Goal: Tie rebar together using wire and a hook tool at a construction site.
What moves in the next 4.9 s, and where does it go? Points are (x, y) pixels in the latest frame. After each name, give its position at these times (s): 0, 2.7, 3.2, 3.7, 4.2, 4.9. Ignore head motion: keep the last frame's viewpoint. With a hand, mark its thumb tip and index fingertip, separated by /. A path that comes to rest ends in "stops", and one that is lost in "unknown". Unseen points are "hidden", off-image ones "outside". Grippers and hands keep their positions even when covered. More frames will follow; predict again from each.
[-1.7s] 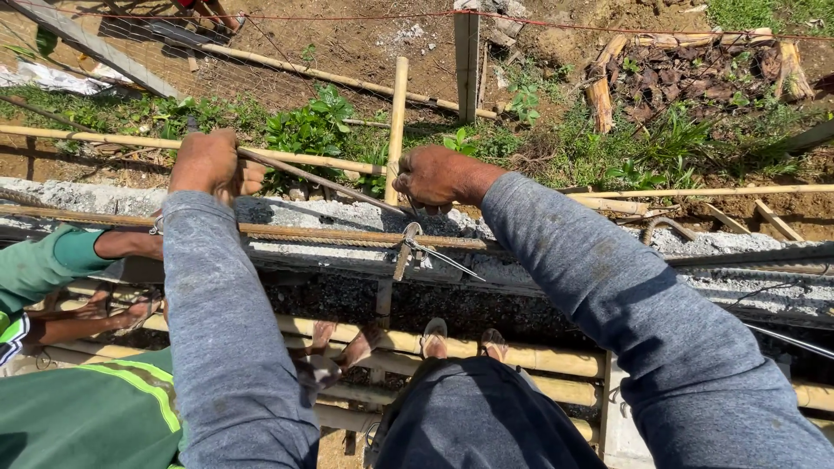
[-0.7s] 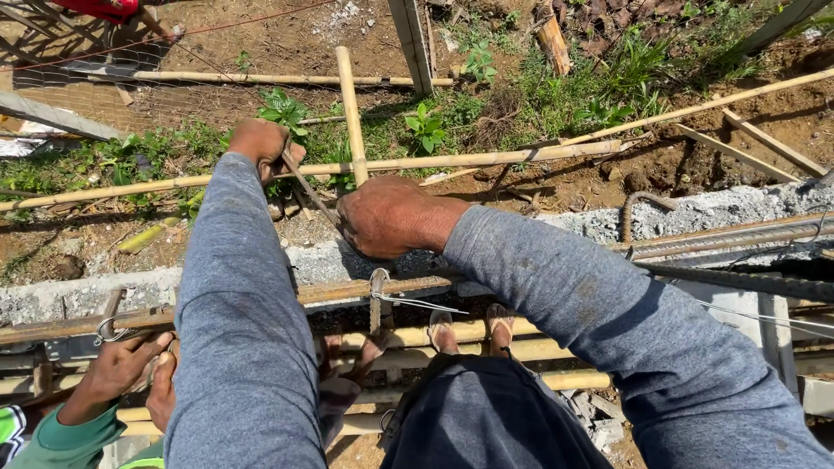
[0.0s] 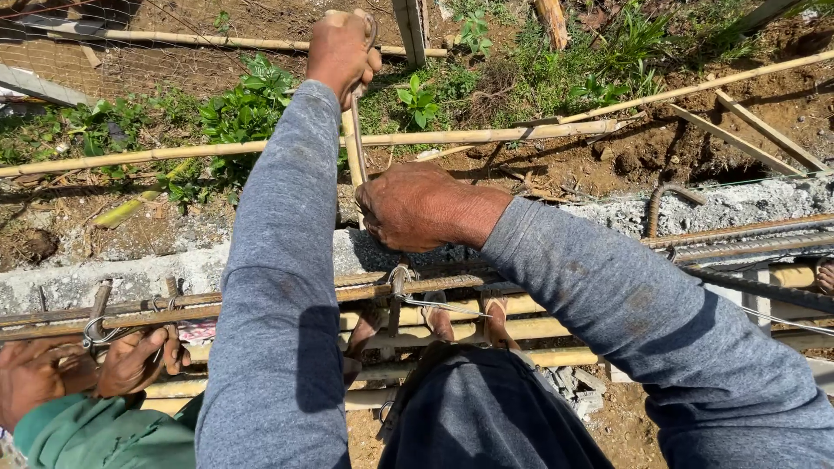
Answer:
steel hook tying tool: (356, 130) (432, 119) (464, 143) (503, 173) (554, 211) (54, 330)
left hand: (356, 25)/(367, 35) (414, 187)/(383, 202) (417, 195)/(415, 193) (412, 188)/(399, 206) (210, 278)/(217, 284) (180, 288)/(189, 280)
right hand: (376, 229)/(383, 216) outside/(456, 3) unknown

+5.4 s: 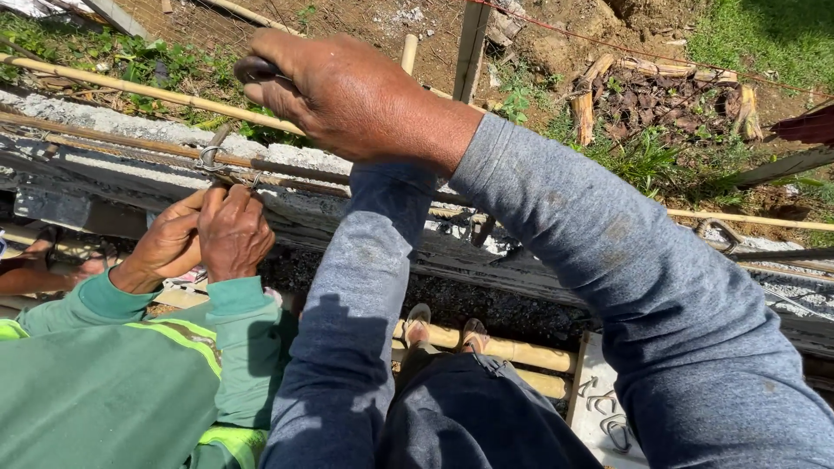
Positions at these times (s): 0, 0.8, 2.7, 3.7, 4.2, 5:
steel hook tying tool: (258, 70) (304, 43) (444, 128) (529, 70) (664, 285) (645, 403)
long rusty rebar rod: (319, 176) (346, 190) (423, 206) (447, 213) stops
left hand: (418, 131)/(402, 138) (461, 182)/(444, 190) (485, 215)/(482, 191) (481, 221)/(469, 182) (468, 207)/(459, 184) (462, 208)/(457, 196)
right hand: (254, 94)/(255, 66) (308, 63)/(306, 50) (338, 11)/(358, 50) outside/(536, 28) outside (661, 408)/(609, 399)

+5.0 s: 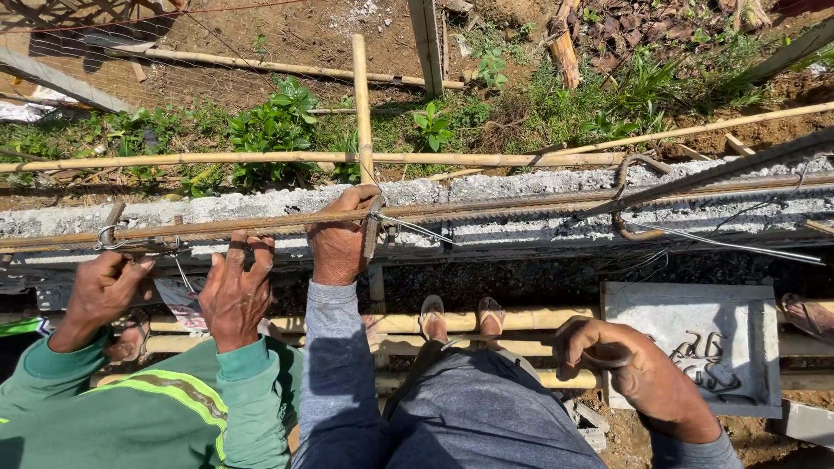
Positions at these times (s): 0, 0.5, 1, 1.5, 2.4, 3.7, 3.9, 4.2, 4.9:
steel hook tying tool: (602, 357) (548, 258) (496, 276) (459, 286) (450, 282) (528, 252) (525, 254) (514, 264) (515, 253)
long rusty rebar rod: (345, 216) (358, 209) (380, 211) (384, 205) (383, 199) (366, 209) (365, 212) (368, 205) (409, 203)
left hand: (381, 201)/(375, 190) (381, 204)/(381, 193) (376, 182)/(372, 183) (378, 180)/(374, 184) (382, 181)/(376, 179) (389, 178)/(391, 177) (386, 186)/(377, 198) (393, 210)/(392, 171) (381, 232)/(386, 183)
right hand: (611, 360)/(571, 358) (617, 358)/(606, 295) (543, 346)/(528, 347) (497, 352)/(484, 350) (491, 353)/(478, 351) (596, 293)/(588, 270) (574, 298)/(577, 295) (565, 309)/(569, 320) (557, 311)/(555, 319)

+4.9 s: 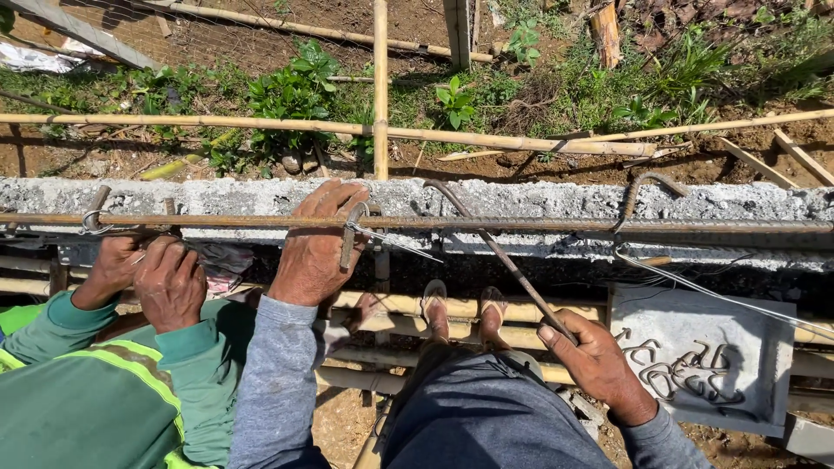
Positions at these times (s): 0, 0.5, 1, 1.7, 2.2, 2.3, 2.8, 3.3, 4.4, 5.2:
steel hook tying tool: (508, 264) (511, 278) (503, 318) outside outside outside (767, 68) (758, 60) (691, 98) (660, 37)
C-shaped rebar link: (627, 211) (627, 211) (627, 211) (627, 211) (627, 211) (627, 211) (627, 211) (566, 249) (562, 253) (553, 252)
long rusty rebar rod: (378, 223) (411, 213) (433, 195) (428, 192) (510, 210) stops
left hand: (363, 240)/(365, 193) (213, 260)/(235, 229) (328, 196)/(325, 183) (316, 220)/(313, 220) (437, 282)/(435, 276) (498, 292)/(494, 275) (560, 250)/(547, 242) (553, 265)/(545, 260) (569, 258)/(562, 248) (564, 261)/(564, 253)
right hand: (544, 330)/(542, 337) (550, 342)/(544, 341) (544, 391)/(564, 408) outside (813, 196)/(805, 198) (792, 196)/(788, 201) (755, 198)/(766, 198) (746, 194)/(762, 195) (726, 202)/(754, 211) (682, 135)/(719, 149)

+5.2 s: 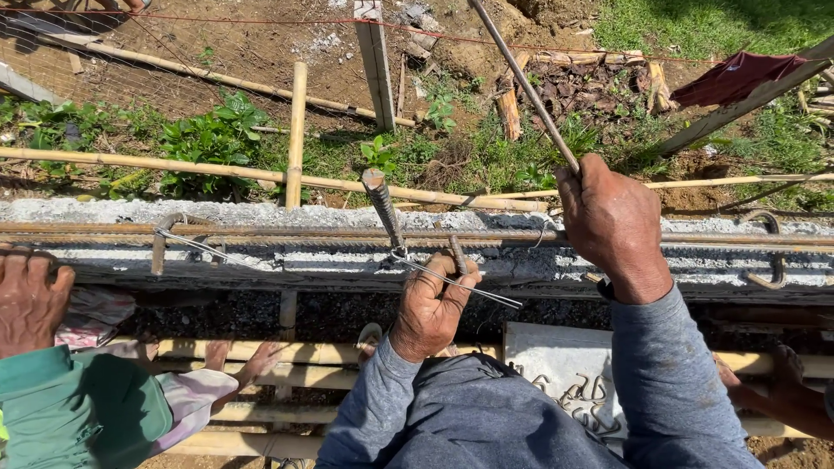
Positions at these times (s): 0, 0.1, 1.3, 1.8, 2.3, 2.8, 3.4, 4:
steel hook tying tool: (537, 104) (529, 115) (556, 102) (696, 113) (723, 247) (714, 241) (500, 283) (505, 226)
C-shaped rebar link: (457, 255) (456, 256) (461, 263) (465, 260) (496, 265) (501, 258) (502, 257) (487, 258)
long rusty rebar rod: (417, 234) (417, 234) (417, 234) (417, 234) (417, 234) (417, 234) (461, 231) (433, 227)
right hand: (557, 178)/(582, 191) (554, 181)/(580, 192) (568, 162)/(589, 174) (637, 162)/(635, 175) (578, 262)/(562, 257) (575, 266)/(560, 252) (558, 266)/(558, 238) (557, 250)/(557, 238)

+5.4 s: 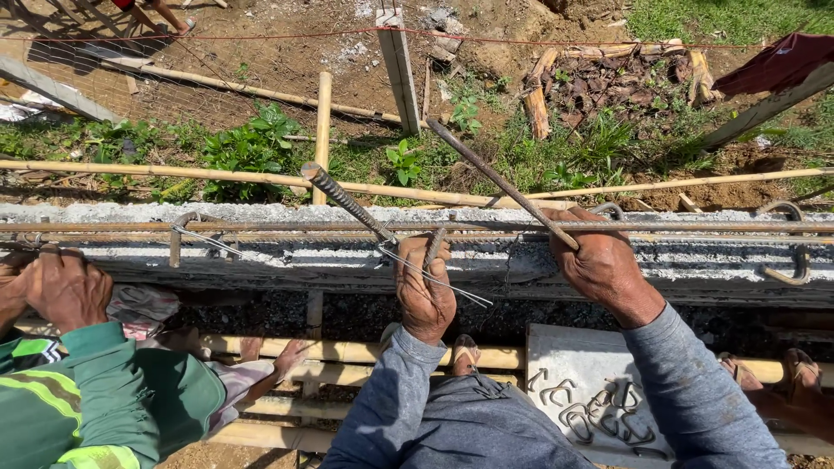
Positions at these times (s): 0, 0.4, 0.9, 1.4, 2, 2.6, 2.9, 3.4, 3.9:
steel hook tying tool: (515, 194) (518, 187) (515, 182) (526, 182) (513, 188) (510, 172) (501, 184) (514, 178) (527, 197)
C-shaped rebar link: (433, 253) (443, 247) (438, 220) (443, 236) (450, 228) (447, 217) (449, 204) (443, 209) (440, 215)
long rusty rebar rod: (417, 225) (411, 225) (419, 220) (432, 217) (427, 211) (428, 202) (428, 207) (418, 212) (412, 225)
left hand: (438, 258)/(445, 252) (463, 250)/(447, 204) (433, 230)/(440, 241) (442, 234)/(414, 207) (403, 207)/(438, 204) (404, 197)/(436, 201) (398, 194)/(433, 198) (435, 238)/(439, 232) (426, 248)/(427, 236)
right hand: (558, 239)/(544, 215) (557, 234)/(549, 228) (557, 234)/(546, 215) (566, 228)/(558, 227) (548, 232)/(548, 234) (557, 222)/(546, 227) (544, 232)/(538, 234) (539, 226)/(547, 241) (550, 252)/(554, 245)

